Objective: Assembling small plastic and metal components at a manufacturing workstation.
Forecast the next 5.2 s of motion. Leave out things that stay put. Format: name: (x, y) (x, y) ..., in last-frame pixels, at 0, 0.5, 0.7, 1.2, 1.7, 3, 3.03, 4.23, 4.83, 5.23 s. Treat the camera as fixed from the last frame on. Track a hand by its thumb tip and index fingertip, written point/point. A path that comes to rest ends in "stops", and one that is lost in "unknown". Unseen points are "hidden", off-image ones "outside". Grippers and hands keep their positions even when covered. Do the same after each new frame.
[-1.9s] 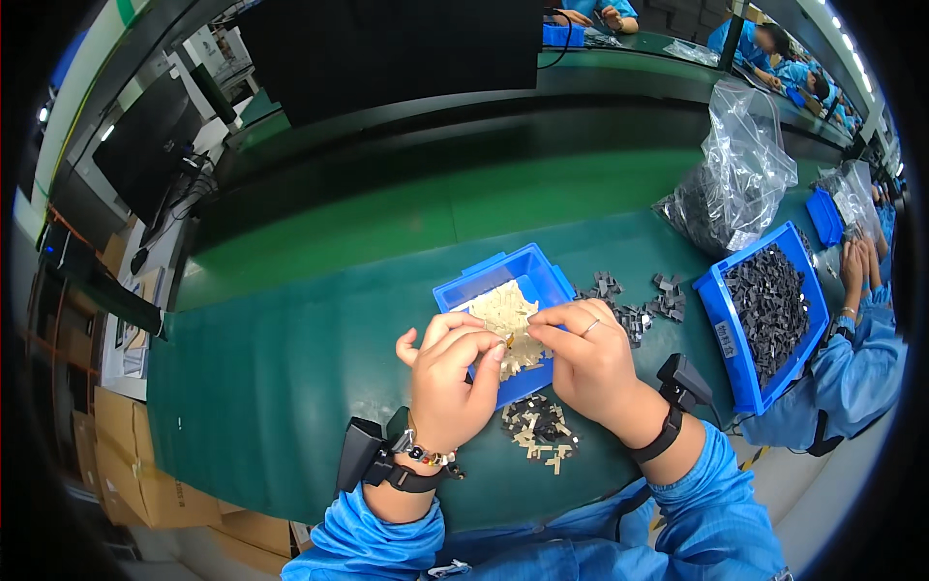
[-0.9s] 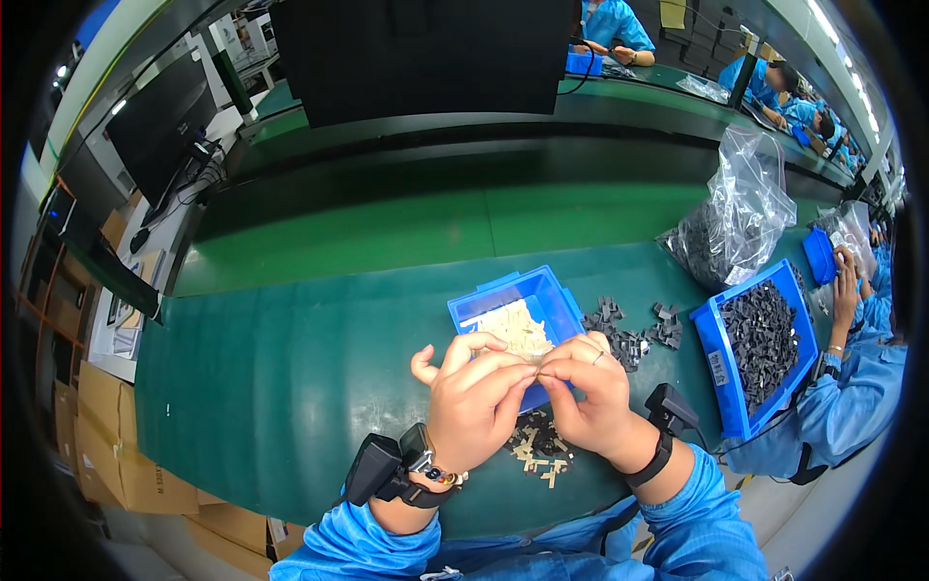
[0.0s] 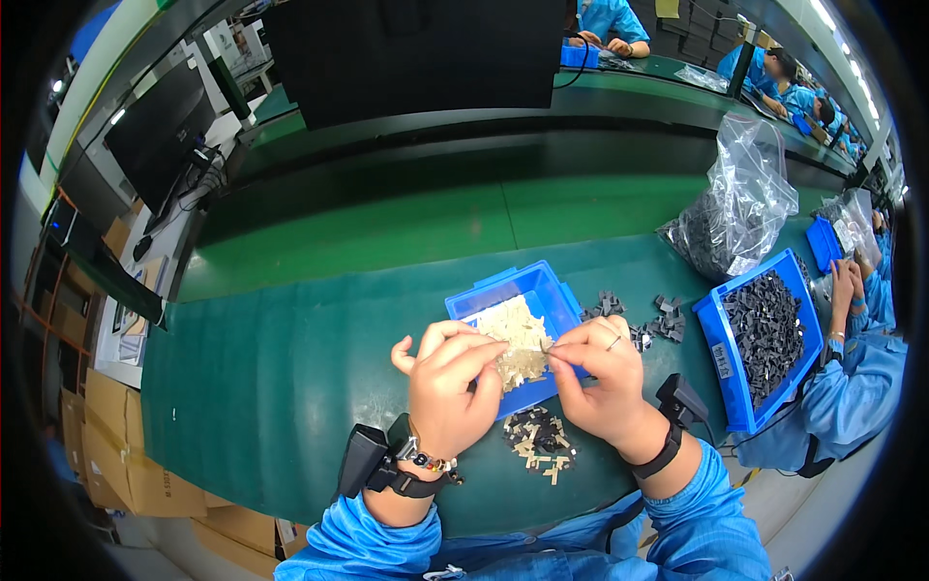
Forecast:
small black adhesive piece: (508, 347) (530, 363) (519, 367) (533, 357) hidden (551, 370) (552, 370) (541, 382) hidden hidden
dark gray plastic plate: hidden hidden hidden hidden hidden (537, 376) (536, 376) (535, 388) (509, 395) hidden
left hand: (489, 363)/(501, 354) (527, 380)/(524, 368) (510, 379)/(512, 373) (501, 372)/(506, 359) (485, 373)/(487, 354) (506, 384)/(522, 374) (506, 385)/(522, 374) (511, 392)/(533, 386) (494, 392)/(511, 387) (490, 391)/(503, 384)
right hand: (554, 360)/(555, 361) (541, 374)/(543, 363) (528, 375)/(529, 366) (548, 361)/(551, 361) (614, 314)/(611, 277) (551, 383)/(552, 374) (552, 382)/(552, 375) (542, 392)/(547, 388) (517, 420)/(514, 408) (504, 419)/(511, 393)

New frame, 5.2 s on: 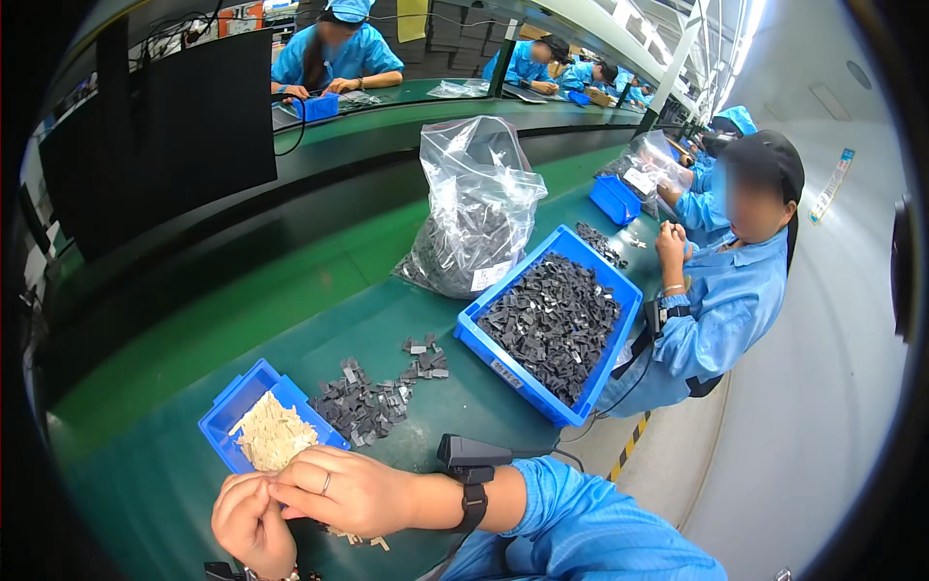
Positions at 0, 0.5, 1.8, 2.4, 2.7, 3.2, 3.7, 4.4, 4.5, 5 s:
small black adhesive piece: hidden hidden hidden (284, 423) (281, 447) (280, 454) (272, 454) (283, 462) (285, 462) (261, 455)
left hand: (268, 493)/(270, 486) (259, 474)/(249, 453) (231, 459)/(230, 429) (264, 463)/(261, 436) (283, 459)/(282, 450) (279, 461)/(289, 464) (265, 462)/(273, 464) (279, 468)/(277, 463) (283, 469)/(283, 464) (257, 466)/(262, 466)
right hand: (291, 515)/(276, 493) (461, 385)/(463, 373) (358, 472)/(361, 456) (309, 432)/(291, 428) (291, 450)/(276, 447) (298, 461)/(287, 457) (304, 438)/(298, 438) (300, 464)/(293, 463) stops

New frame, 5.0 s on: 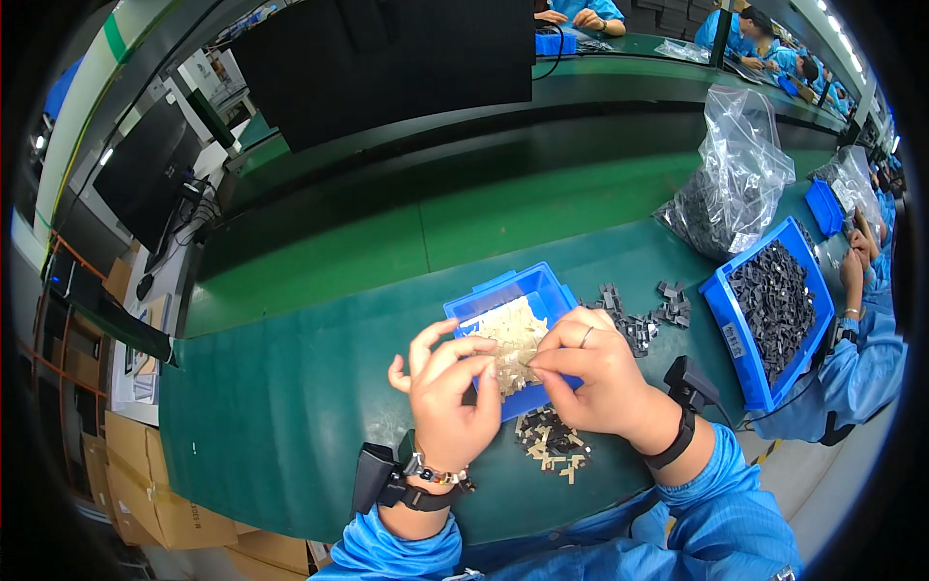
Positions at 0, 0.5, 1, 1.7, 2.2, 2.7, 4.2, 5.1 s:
small black adhesive piece: (498, 357) (511, 355) (513, 361) (618, 256) (597, 265) (565, 302) (538, 360) (540, 381)
dark gray plastic plate: hidden hidden hidden hidden hidden (561, 362) (524, 384) (529, 388)
left hand: (488, 367)/(495, 368) (490, 367)/(496, 366) (500, 376)/(509, 367) (488, 364)/(489, 353) (495, 368)/(494, 359) (532, 391)/(537, 369) (532, 400)/(515, 392) (515, 398)/(515, 390)
right hand: (543, 372)/(538, 369) (547, 360)/(538, 354) (534, 373)/(539, 364) (624, 290)/(622, 265) (615, 305)/(601, 270) (574, 363)/(561, 306) (544, 384)/(529, 351) (548, 392)/(544, 388)

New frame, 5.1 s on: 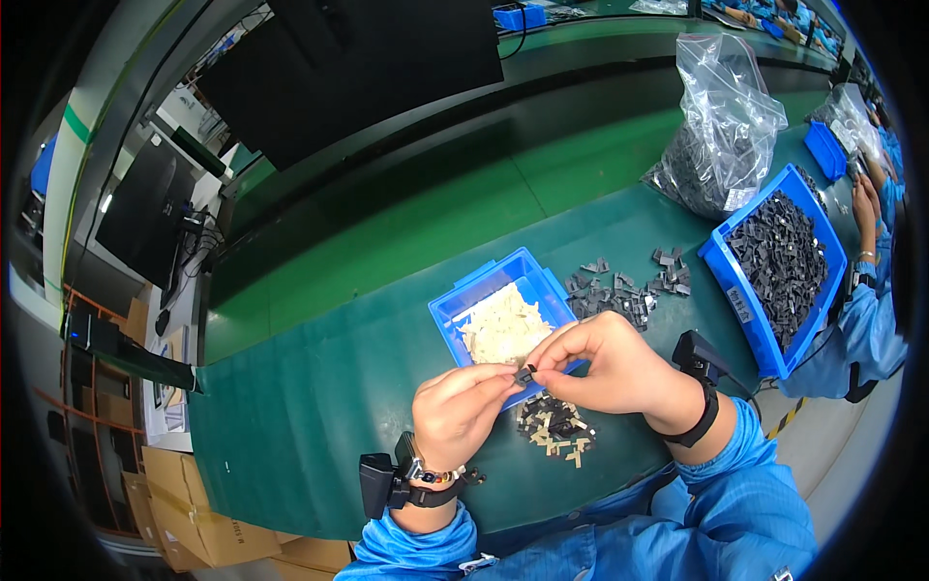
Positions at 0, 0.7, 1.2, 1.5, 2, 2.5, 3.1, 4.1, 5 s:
small black adhesive piece: (531, 369) (532, 378) (524, 395) hidden hidden hidden hidden hidden hidden
dark gray plastic plate: (523, 376) (526, 387) (529, 401) hidden hidden hidden hidden hidden hidden
small black adhesive piece: hidden hidden hidden hidden hidden (569, 411) (557, 407) (517, 363) (516, 365)
left hand: (511, 387)/(507, 380) (518, 398)/(515, 389) (521, 405)/(510, 399) (530, 398)/(496, 404) (496, 351)/(489, 350) (510, 361)/(506, 358) (552, 425)/(551, 404) (513, 373)/(514, 373) (503, 373)/(504, 373)
right hand: (540, 379)/(537, 375) (539, 390)/(546, 386) (535, 412)/(515, 392) (587, 382)/(579, 366) (693, 375)/(688, 357) (575, 404)/(566, 403) (565, 408)/(556, 400) (531, 370)/(520, 362) (536, 369)/(522, 359)

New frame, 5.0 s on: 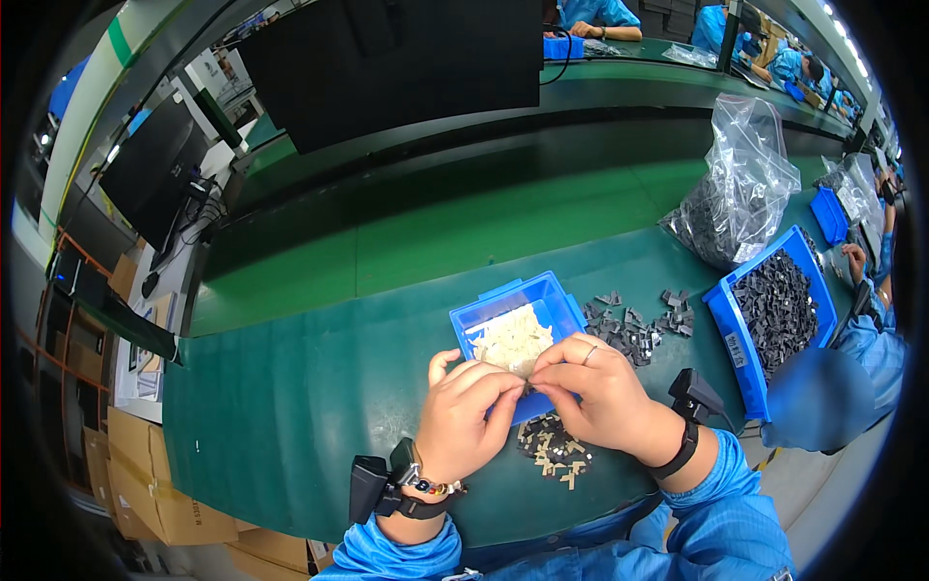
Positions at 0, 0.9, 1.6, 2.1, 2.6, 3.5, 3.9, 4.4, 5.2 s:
small black adhesive piece: (527, 383) (513, 381) (526, 385) (534, 383) (624, 278) (557, 349) (571, 373) (554, 391) (551, 396)
dark gray plastic plate: hidden hidden hidden hidden hidden (552, 384) (541, 395) (535, 393) (537, 400)
left hand: (512, 390)/(514, 390) (501, 383)/(509, 384) (516, 391)/(517, 399) (517, 393)/(520, 394) (507, 386)/(505, 375) (534, 407)/(550, 394) (520, 410)/(528, 403) stops
right hand: (546, 389)/(535, 378) (552, 386)/(545, 382) (549, 406)/(536, 389) (546, 394)/(547, 384) (627, 300)/(625, 285) (565, 395)/(556, 354) (567, 396)/(567, 380) (558, 408)/(560, 405) (555, 415)/(559, 410)

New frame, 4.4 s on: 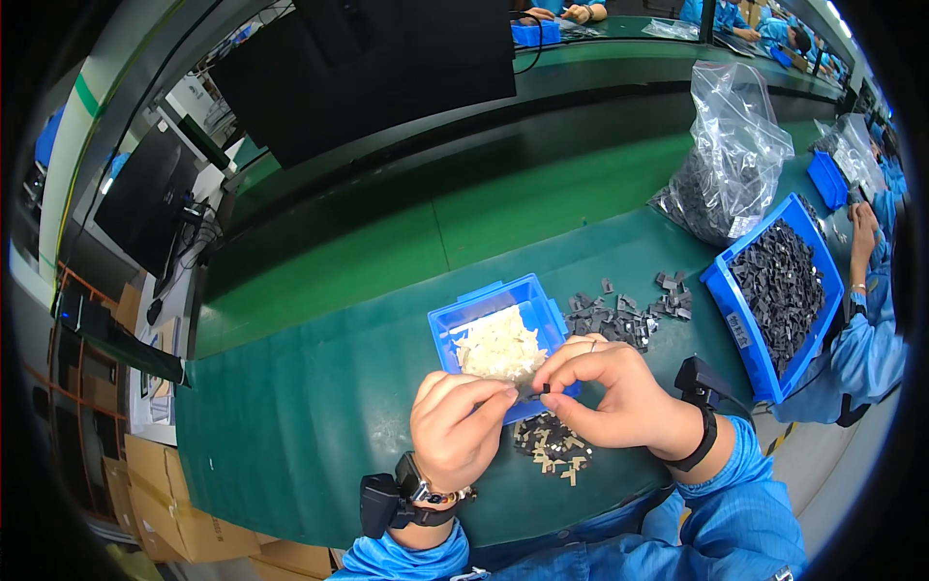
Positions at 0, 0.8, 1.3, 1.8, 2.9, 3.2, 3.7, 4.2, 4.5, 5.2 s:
small blue bin of beige paper strips: (498, 340) (498, 340) (498, 340) (500, 343) (515, 354) (498, 352) (507, 338) (509, 342) (520, 341) (518, 346)
small black adhesive piece: (544, 388) (542, 393) (546, 397) (556, 415) hidden hidden hidden hidden hidden hidden
dark gray plastic plate: (525, 391) (529, 398) (531, 403) (536, 422) hidden hidden hidden hidden hidden hidden
left hand: (499, 407)/(512, 392) (505, 408)/(514, 397) (513, 406)/(516, 403) (519, 421)/(526, 416) (502, 410)/(493, 409) (429, 350)/(425, 329) (448, 354)/(459, 316) (461, 353)/(462, 317) (469, 353)/(472, 314) (466, 357)/(476, 323)
right hand: (549, 405)/(552, 402) (547, 413)/(551, 407) (550, 417)/(556, 411) (554, 437)/(559, 431) (627, 403)/(628, 399) (822, 310)/(825, 291) unknown

